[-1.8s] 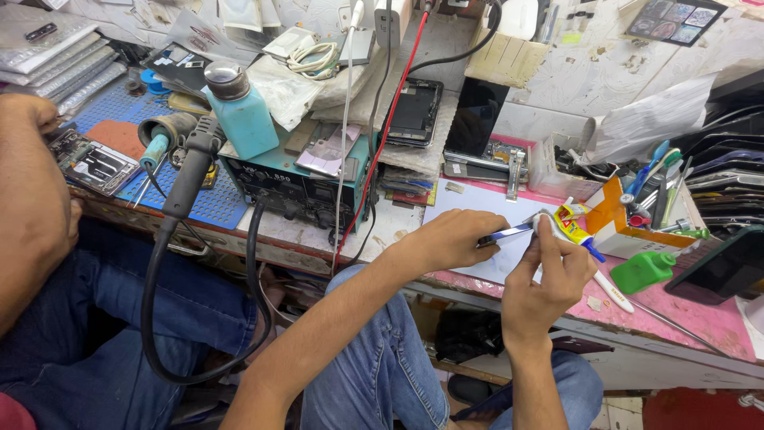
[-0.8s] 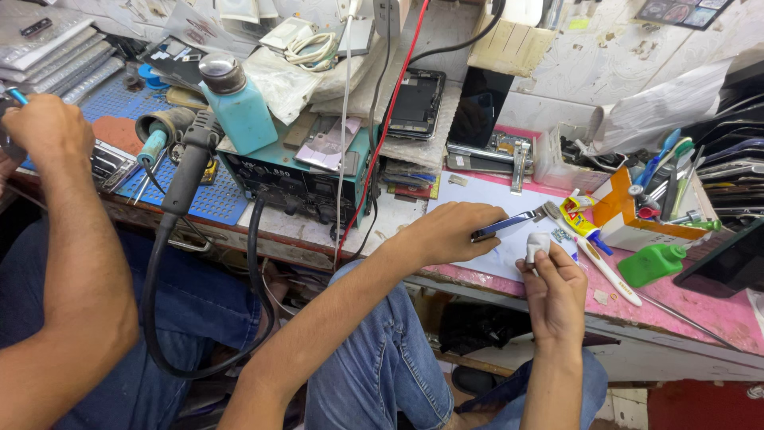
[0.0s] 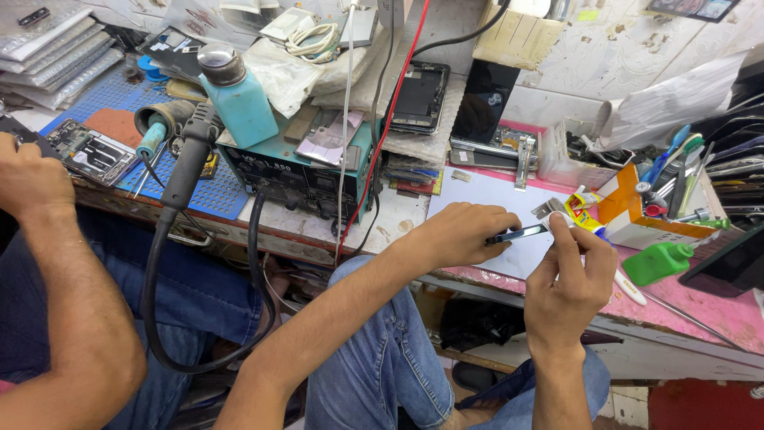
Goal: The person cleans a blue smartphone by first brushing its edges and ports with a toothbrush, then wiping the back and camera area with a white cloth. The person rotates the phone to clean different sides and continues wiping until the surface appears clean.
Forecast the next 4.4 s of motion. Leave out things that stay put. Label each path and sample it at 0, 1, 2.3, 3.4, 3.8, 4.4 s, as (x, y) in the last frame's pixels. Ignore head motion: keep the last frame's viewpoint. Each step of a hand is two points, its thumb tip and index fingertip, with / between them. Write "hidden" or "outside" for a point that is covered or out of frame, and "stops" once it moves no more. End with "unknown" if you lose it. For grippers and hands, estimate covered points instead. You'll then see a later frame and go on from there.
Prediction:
blue smartphone: (513, 234) (518, 222) (498, 228) (502, 244) stops
small white cloth: (561, 220) (561, 213) (522, 219) (544, 249) (556, 257) (537, 263)
left hand: (505, 247)/(514, 232) (486, 237)/(480, 230) (483, 240)/(476, 233) (463, 260)/(484, 238) stops
right hand: (558, 244)/(556, 213) (561, 223)/(563, 206) (524, 239)/(518, 217) (548, 262)/(546, 245) (556, 268)/(559, 251) (537, 276)/(536, 261)

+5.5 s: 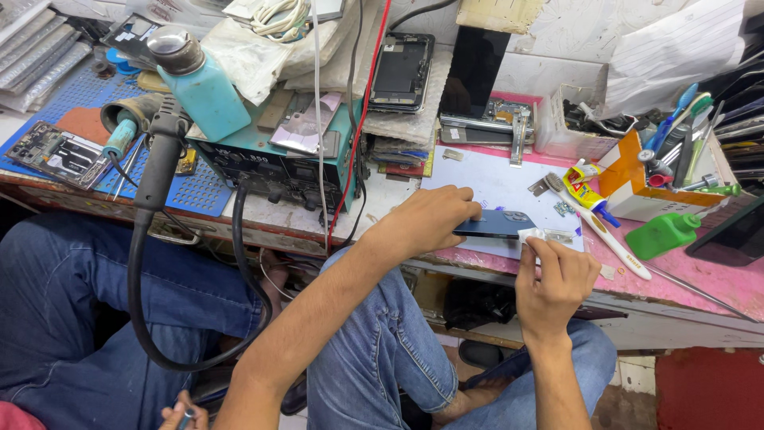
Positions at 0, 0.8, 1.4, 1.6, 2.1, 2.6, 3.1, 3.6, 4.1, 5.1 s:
blue smartphone: (491, 223) (489, 221) (488, 219) (486, 219) (487, 218) (488, 211) (492, 210) (496, 208) (483, 208) (464, 212)
small white cloth: (528, 235) (523, 226) hidden hidden hidden (519, 208) (533, 207) (487, 207) (521, 205) (476, 204)
left hand: (456, 241)/(474, 219) (459, 233)/(474, 216) (464, 229)/(473, 216) (465, 230)/(471, 215) (467, 228)/(469, 214) (468, 222)/(468, 209) (469, 222)/(469, 207) (467, 222)/(469, 208) (443, 221)/(452, 207) (468, 221)/(467, 210)
right hand: (524, 247)/(530, 240) (521, 238)/(528, 231) (533, 224)/(537, 216) (529, 227)/(535, 220) (529, 223)/(536, 217) (520, 221)/(524, 209) (531, 215)/(537, 207) (490, 224)/(492, 208) (522, 212)/(527, 204) (480, 219)/(483, 209)

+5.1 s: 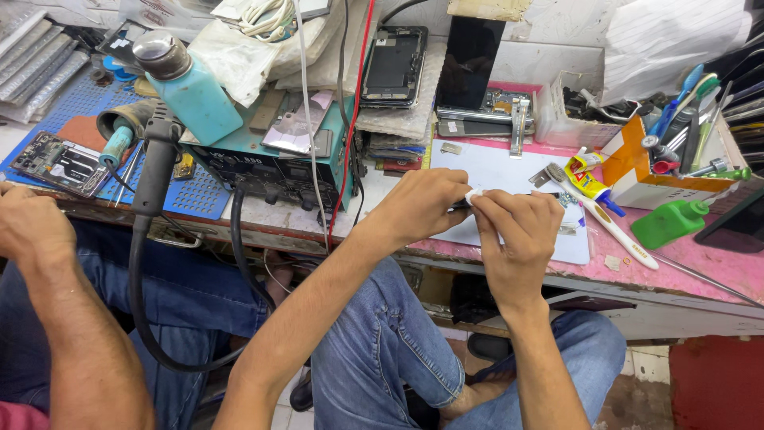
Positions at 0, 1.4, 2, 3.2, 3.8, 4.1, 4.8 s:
blue smartphone: (462, 204) (475, 202) (497, 194) stops
small white cloth: (473, 196) (486, 188) (575, 180) (615, 234) (501, 222) stops
small green bottle: (667, 223) (667, 223) (667, 223) (667, 223) (667, 223) (667, 223) (617, 214)
left hand: (465, 213)/(464, 202) (490, 214)/(485, 194) (495, 207)/(495, 194) stops
right hand: (477, 211)/(480, 202) (484, 212)/(487, 201) (578, 183)/(580, 178) (605, 241)/(627, 225) (508, 226)/(531, 205) (608, 244)/(673, 245) (622, 231)/(635, 212)

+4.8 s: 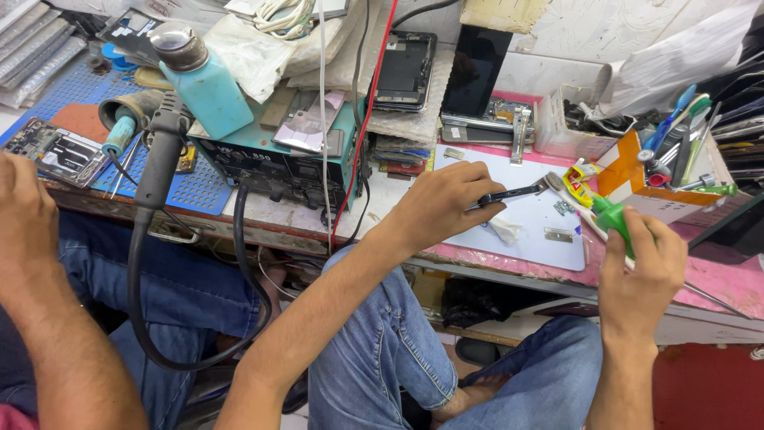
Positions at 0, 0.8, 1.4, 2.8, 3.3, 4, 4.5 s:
blue smartphone: (504, 195) (503, 194) (503, 195) (502, 194) (506, 194) (506, 210) (503, 213)
white toothbrush: (591, 222) (591, 222) (591, 222) (591, 222) (609, 234) (603, 271) (590, 266)
small green bottle: (615, 221) (605, 207) (605, 208) (659, 228) stops
left hand: (501, 209)/(501, 196) (500, 209)/(499, 194) (499, 209)/(498, 195) (497, 209)/(501, 191) (499, 210)/(504, 193) (502, 222)/(523, 194) (502, 224)/(522, 199)
right hand: (616, 238)/(629, 220) (600, 223)/(602, 200) (596, 223)/(599, 201) (657, 239)/(691, 224) (602, 246)/(607, 232) (596, 304)/(595, 267) (594, 304)/(588, 265)

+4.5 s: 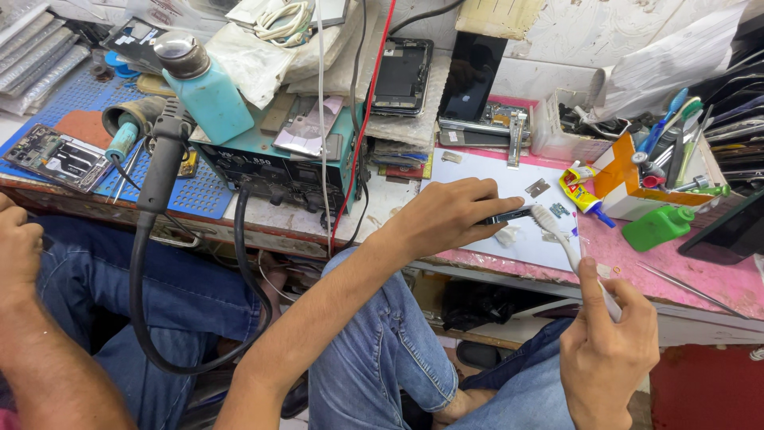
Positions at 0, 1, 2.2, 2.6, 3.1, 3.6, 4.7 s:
white toothbrush: (575, 259) (569, 256) (540, 261) (531, 263) (532, 265) (527, 259) (522, 268)
left hand: (501, 227)/(520, 202) (501, 226)/(517, 203) (499, 227)/(514, 202) (496, 228)/(515, 202) (497, 228)/(514, 203) (498, 226)/(514, 200) (487, 239)/(513, 212)
right hand: (592, 306)/(586, 267) (581, 293)/(577, 259) (551, 306)/(547, 268) (551, 312)/(546, 274) (546, 312)/(543, 272) (536, 304)/(539, 271) (534, 315)/(535, 286)

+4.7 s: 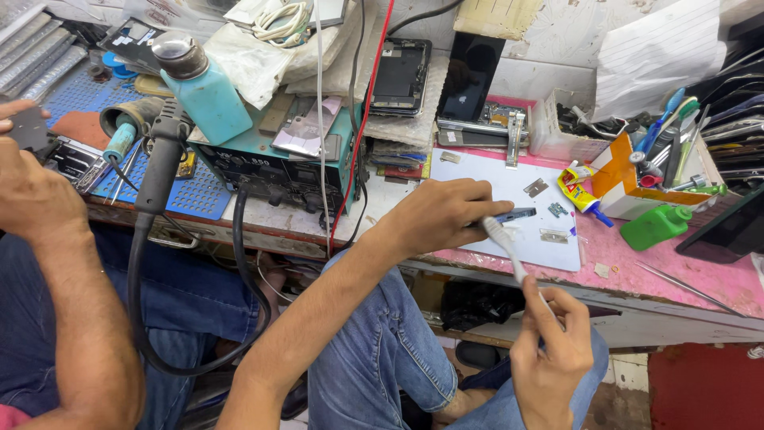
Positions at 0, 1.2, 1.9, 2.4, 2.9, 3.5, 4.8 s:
blue smartphone: (499, 216) (495, 233) (495, 234) (491, 235) stops
white toothbrush: (517, 263) (511, 316) (522, 293) (512, 312) (521, 302) (503, 292) (504, 308)
left hand: (485, 236)/(510, 209) (484, 253)/(502, 224) (482, 253)/(498, 226) (482, 254)/(494, 227) stops
right hand: (532, 312)/(532, 282) (523, 353)/(524, 323) (531, 342)/(530, 308) (523, 349)/(524, 325) (524, 345)/(535, 320) (507, 337)/(511, 306) (505, 337)/(514, 317)

